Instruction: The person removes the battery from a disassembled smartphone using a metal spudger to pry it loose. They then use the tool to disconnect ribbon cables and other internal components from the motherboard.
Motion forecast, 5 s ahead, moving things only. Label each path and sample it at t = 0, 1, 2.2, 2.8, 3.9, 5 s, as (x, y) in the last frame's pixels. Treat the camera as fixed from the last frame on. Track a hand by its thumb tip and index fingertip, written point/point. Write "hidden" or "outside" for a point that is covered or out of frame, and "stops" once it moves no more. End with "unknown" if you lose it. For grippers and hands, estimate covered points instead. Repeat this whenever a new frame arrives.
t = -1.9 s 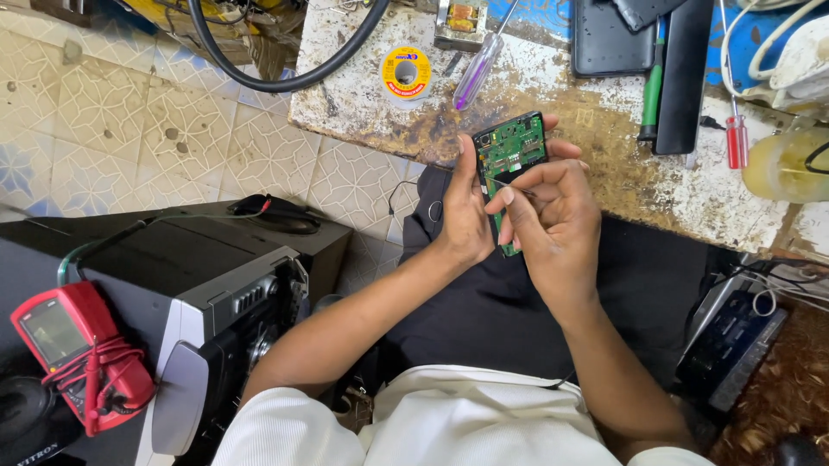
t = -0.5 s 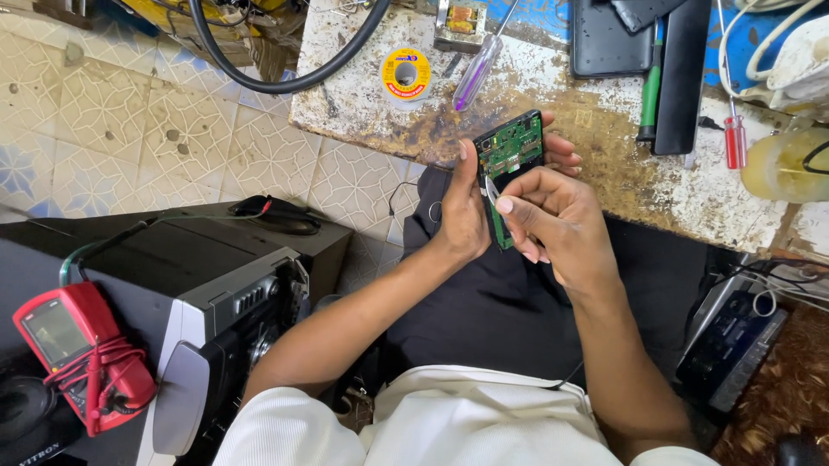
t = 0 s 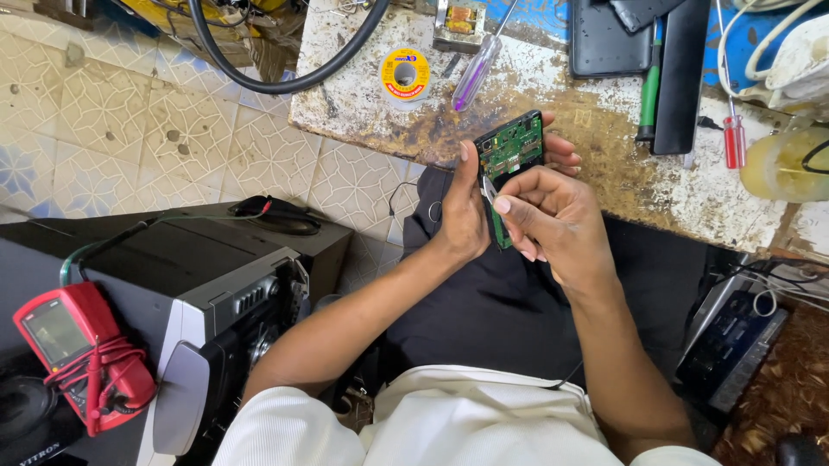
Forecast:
small metal prying blade: (490, 190) (487, 198) (502, 174) (503, 174) (505, 177) (496, 179)
left hand: (460, 161)/(539, 107) (445, 172)/(545, 114) (461, 144)/(556, 126) (461, 139)/(554, 125) (470, 134)/(563, 129) (466, 147)/(557, 126)
right hand: (499, 200)/(500, 196) (495, 202)/(495, 197) (515, 185)/(513, 176) (513, 185)/(514, 176) (518, 185)/(517, 181) (509, 186)/(504, 183)

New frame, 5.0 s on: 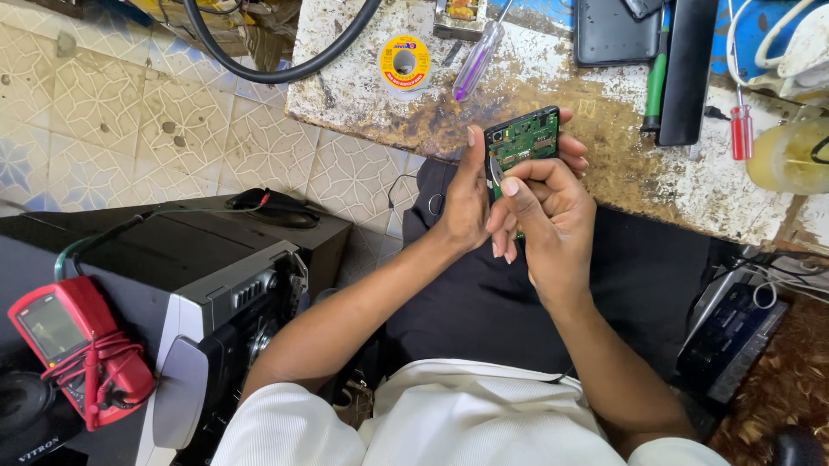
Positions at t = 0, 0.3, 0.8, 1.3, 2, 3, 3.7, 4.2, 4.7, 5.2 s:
black smartphone chassis: (523, 173) (526, 173) (528, 168) (517, 182) (523, 183) (523, 185) (525, 183) (509, 196) (485, 225) (483, 238)
green L-shaped motherboard: (521, 141) (523, 142) (520, 142) (517, 140) (517, 144) (523, 148) (526, 146) (533, 166) (523, 204) (524, 217)
small metal prying blade: (497, 172) (498, 171) (490, 184) (524, 170) (568, 158) (569, 169) (578, 161) (624, 143) (538, 182) hidden
left hand: (466, 139)/(560, 117) (465, 142)/(559, 114) (474, 184)/(561, 112) (457, 119)/(558, 116) (478, 113)/(565, 120) (476, 114)/(575, 129) (479, 115)/(575, 127) (505, 117)/(586, 154) (520, 134)/(550, 227) (515, 152)/(549, 234)
right hand: (511, 179)/(505, 176) (511, 180)/(509, 174) (500, 190)/(501, 172) (541, 182)/(533, 166) (597, 166)/(580, 144) (591, 174)/(571, 164) (593, 162)/(578, 155) (633, 153)/(643, 147) (552, 177)/(544, 184) (550, 187)/(534, 191)

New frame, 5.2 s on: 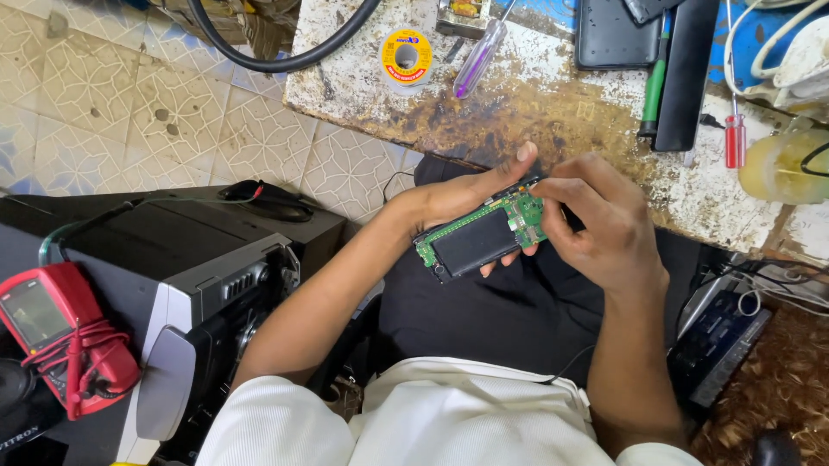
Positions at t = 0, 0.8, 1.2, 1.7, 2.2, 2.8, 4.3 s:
black smartphone chassis: (479, 234) (488, 259) (491, 251) (497, 228) (496, 234) (500, 237) (458, 144)
green L-shaped motherboard: (521, 215) (531, 256) (533, 239) (536, 210) (536, 219) (543, 225) (432, 114)
left hand: (514, 149)/(545, 232) (558, 208)/(535, 279) (550, 188)/(563, 250) (541, 146)/(576, 225) (529, 172)/(558, 223) (543, 191)/(582, 215) (371, 117)/(463, 61)
right hand: (547, 186)/(531, 189) (541, 211)/(537, 230) (551, 198)/(543, 212) (580, 168)/(564, 169) (568, 176)/(553, 186) (578, 174)/(564, 180) (481, 222)/(476, 215)

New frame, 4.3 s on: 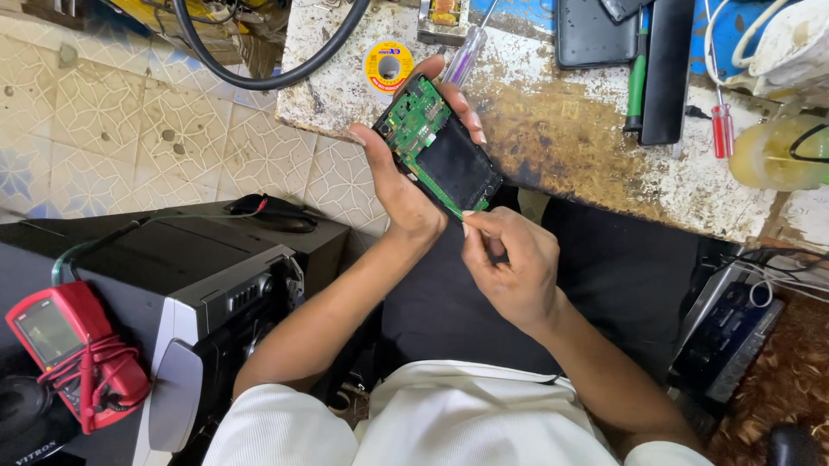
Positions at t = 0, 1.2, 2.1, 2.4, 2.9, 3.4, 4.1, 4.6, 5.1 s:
black smartphone chassis: (442, 149) (461, 165) (465, 169) (466, 167) (486, 183) (480, 172) (464, 164) stops
green L-shaped motherboard: (414, 122) (446, 134) (453, 138) (453, 141) (486, 156) (473, 142) (452, 130) stops
left hand: (355, 127)/(442, 68) (375, 137)/(494, 72) (391, 142)/(504, 80) (404, 164)/(491, 78) (427, 150)/(537, 104) (418, 131)/(518, 93) (393, 115)/(500, 79) (392, 113)/(497, 78) (398, 113)/(492, 77)
right hand: (472, 223)/(466, 217) (486, 219)/(478, 212) (487, 219)/(479, 209) (481, 230)/(472, 210) (497, 203)/(479, 205) (493, 200)/(478, 205) (490, 215)/(475, 213) stops

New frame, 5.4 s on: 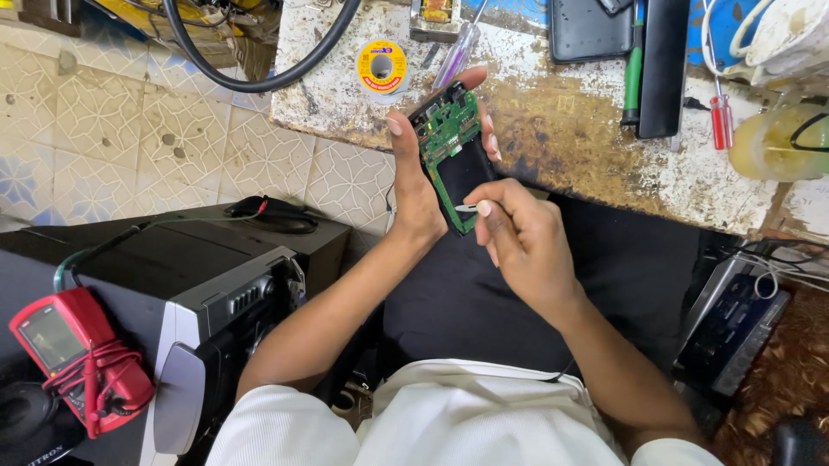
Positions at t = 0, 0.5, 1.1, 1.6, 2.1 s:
black smartphone chassis: (459, 160) (463, 161) (453, 153) (440, 147) (441, 151)
green L-shaped motherboard: (447, 129) (436, 152) (404, 134) (390, 131) (419, 108)
small metal prying blade: (466, 208) (470, 222) (564, 129) stops
left hand: (394, 119)/(482, 75) (399, 120)/(497, 78) (364, 97)/(468, 64) (349, 100)/(442, 56) (359, 102)/(443, 59)
right hand: (483, 202)/(469, 207) (479, 213)/(465, 219) (576, 138)/(563, 125) (478, 247)/(498, 190) (508, 176)/(511, 184)

